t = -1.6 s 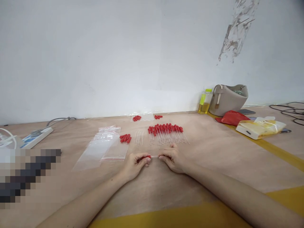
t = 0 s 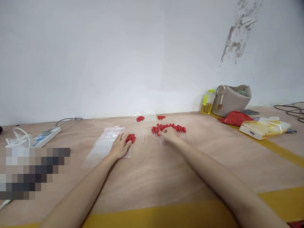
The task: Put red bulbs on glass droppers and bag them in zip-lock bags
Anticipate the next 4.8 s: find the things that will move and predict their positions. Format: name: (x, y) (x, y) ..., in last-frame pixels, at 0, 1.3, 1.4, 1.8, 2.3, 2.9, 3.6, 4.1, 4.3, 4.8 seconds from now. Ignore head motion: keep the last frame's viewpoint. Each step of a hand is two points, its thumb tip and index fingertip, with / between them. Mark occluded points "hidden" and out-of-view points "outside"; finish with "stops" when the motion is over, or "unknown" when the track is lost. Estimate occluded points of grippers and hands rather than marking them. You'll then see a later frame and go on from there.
clear zip-lock bag: (123, 149) (127, 155) (127, 155) (126, 152) stops
red rubber bulb: hidden hidden hidden (127, 136) (151, 152) (151, 154) (152, 159) (153, 157) (152, 154) (154, 131)
glass dropper tube: hidden hidden hidden (162, 133) (161, 150) (159, 156) (161, 158) (160, 156) (161, 156) (156, 138)
left hand: (130, 141)/(129, 133) (133, 141)/(134, 140) (133, 140)/(134, 140) (129, 138)/(130, 138) (152, 155)/(155, 154) (152, 155)/(155, 154) (156, 161)/(156, 164) (155, 158)/(156, 160) (153, 157)/(154, 151) (133, 144)/(134, 140)
right hand: (161, 133)/(164, 137) (145, 137)/(147, 134) (145, 137)/(148, 134) (164, 134)/(164, 136) (166, 153)/(163, 153) (163, 158)/(162, 160) (164, 157)/(164, 161) (161, 156)/(162, 161) (163, 155)/(161, 157) (153, 134)/(155, 136)

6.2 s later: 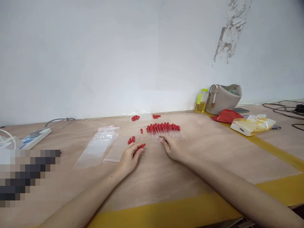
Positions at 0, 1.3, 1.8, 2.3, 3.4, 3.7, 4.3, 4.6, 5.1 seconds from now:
red rubber bulb: (142, 146) (146, 157) (147, 161) (156, 137) hidden hidden hidden hidden hidden
glass dropper tube: (159, 139) (155, 156) (156, 159) (161, 147) hidden hidden hidden hidden hidden
red rubber bulb: hidden hidden hidden hidden hidden (128, 143) (140, 148) (145, 154) (145, 155)
glass dropper tube: hidden hidden hidden hidden hidden hidden (160, 138) (157, 149) (153, 154)
left hand: (142, 149)/(144, 146) (150, 158)/(151, 160) (151, 161)/(151, 164) (133, 143)/(135, 139) (129, 144)/(133, 143) (126, 146)/(130, 141) (142, 150)/(144, 150) (148, 155)/(150, 156) (148, 156)/(149, 159)
right hand: (162, 141)/(159, 138) (159, 156)/(157, 158) (158, 157)/(159, 163) (162, 148)/(162, 152) (140, 133)/(141, 134) (137, 135)/(138, 134) (162, 140)/(158, 138) (161, 151)/(159, 151) (159, 155)/(157, 158)

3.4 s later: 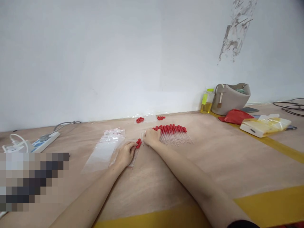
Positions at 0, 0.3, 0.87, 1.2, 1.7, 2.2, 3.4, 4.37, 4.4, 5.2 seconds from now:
red rubber bulb: hidden (134, 145) (147, 150) (152, 156) (152, 158) (153, 162) (154, 132) hidden hidden hidden
glass dropper tube: hidden hidden (166, 141) (164, 151) (160, 157) (161, 160) (156, 140) hidden hidden hidden
red rubber bulb: hidden hidden hidden hidden hidden hidden (136, 146) (133, 147) (133, 147) (151, 153)
left hand: (136, 146)/(139, 146) (132, 148)/(136, 143) (149, 153)/(150, 153) (155, 158)/(157, 159) (155, 159)/(156, 162) (157, 163)/(156, 165) (140, 147)/(140, 146) (134, 145)/(138, 141) (135, 145)/(139, 141) (152, 155)/(154, 158)
right hand: (145, 135)/(147, 136) (143, 137)/(144, 136) (169, 142)/(164, 140) (169, 153)/(167, 154) (167, 158)/(164, 160) (166, 158)/(165, 161) (153, 135)/(154, 138) (145, 138)/(146, 137) (144, 139)/(146, 138) (166, 154)/(163, 154)

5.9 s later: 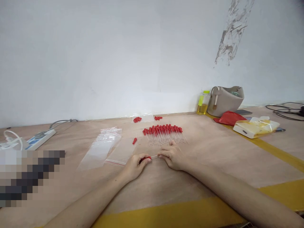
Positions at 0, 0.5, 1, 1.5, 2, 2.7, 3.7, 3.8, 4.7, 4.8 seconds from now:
red rubber bulb: (148, 158) (148, 160) (159, 137) hidden hidden hidden hidden hidden hidden hidden
glass dropper tube: (156, 156) (156, 158) (162, 148) hidden hidden hidden hidden hidden hidden hidden
red rubber bulb: (135, 141) (135, 141) (135, 141) (134, 141) (129, 141) (148, 151) (149, 156) (150, 156) (154, 142) (170, 136)
glass dropper tube: hidden hidden hidden (137, 136) (147, 139) (166, 143) (156, 156) (156, 156) (163, 144) (175, 142)
left hand: (150, 158)/(152, 161) (152, 159)/(152, 162) (135, 143)/(136, 140) (135, 146)/(137, 144) (128, 143)/(129, 143) (150, 154)/(148, 153) (151, 158)/(153, 158) (151, 158)/(153, 158) (137, 149)/(139, 143) (130, 147)/(133, 141)
right hand: (161, 155)/(158, 157) (158, 156)/(160, 161) (159, 143)/(161, 149) (149, 133)/(152, 135) (136, 139)/(138, 133) (169, 145)/(166, 144) (160, 156)/(156, 157) (161, 156)/(158, 158) (167, 147)/(160, 145) (174, 139)/(169, 137)

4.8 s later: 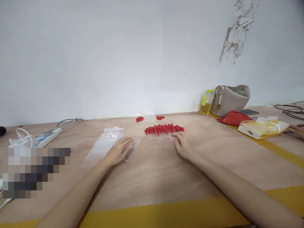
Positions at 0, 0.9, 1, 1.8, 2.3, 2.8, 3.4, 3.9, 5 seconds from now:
clear zip-lock bag: (124, 150) (132, 155) (134, 155) (142, 156) (144, 157) (150, 158) (153, 158) hidden (152, 157)
glass dropper with red bulb: hidden hidden hidden hidden hidden hidden (177, 128) (173, 127) (155, 155)
left hand: (132, 146)/(135, 140) (134, 160)/(136, 148) (136, 160)/(138, 149) (144, 167)/(149, 154) (153, 162)/(151, 151) (147, 167)/(150, 150) (147, 164)/(150, 152) unknown
right hand: (175, 139)/(171, 136) (171, 131)/(173, 131) (172, 132)/(172, 131) (160, 165)/(153, 161) (161, 182)/(152, 163) (168, 178)/(158, 167) (170, 137)/(170, 137) (170, 124)/(171, 124) (163, 155)/(165, 153)

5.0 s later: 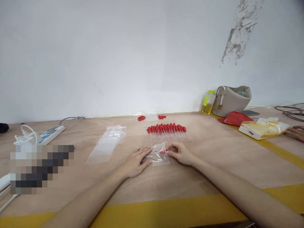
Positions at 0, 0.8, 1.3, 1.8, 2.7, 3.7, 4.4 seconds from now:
glass dropper with red bulb: hidden hidden (177, 127) (174, 132) (166, 147) (159, 148) (159, 148)
glass dropper with red bulb: hidden hidden hidden hidden hidden (171, 129) (181, 128)
left hand: (152, 161)/(154, 149) (146, 161)/(149, 151) (146, 161)/(146, 156) (146, 161)/(149, 152) (146, 161)/(149, 149) (147, 162)/(152, 155) (147, 161)/(152, 152)
right hand: (166, 153)/(168, 152) (178, 126)/(177, 126) (173, 125)/(173, 126) unknown

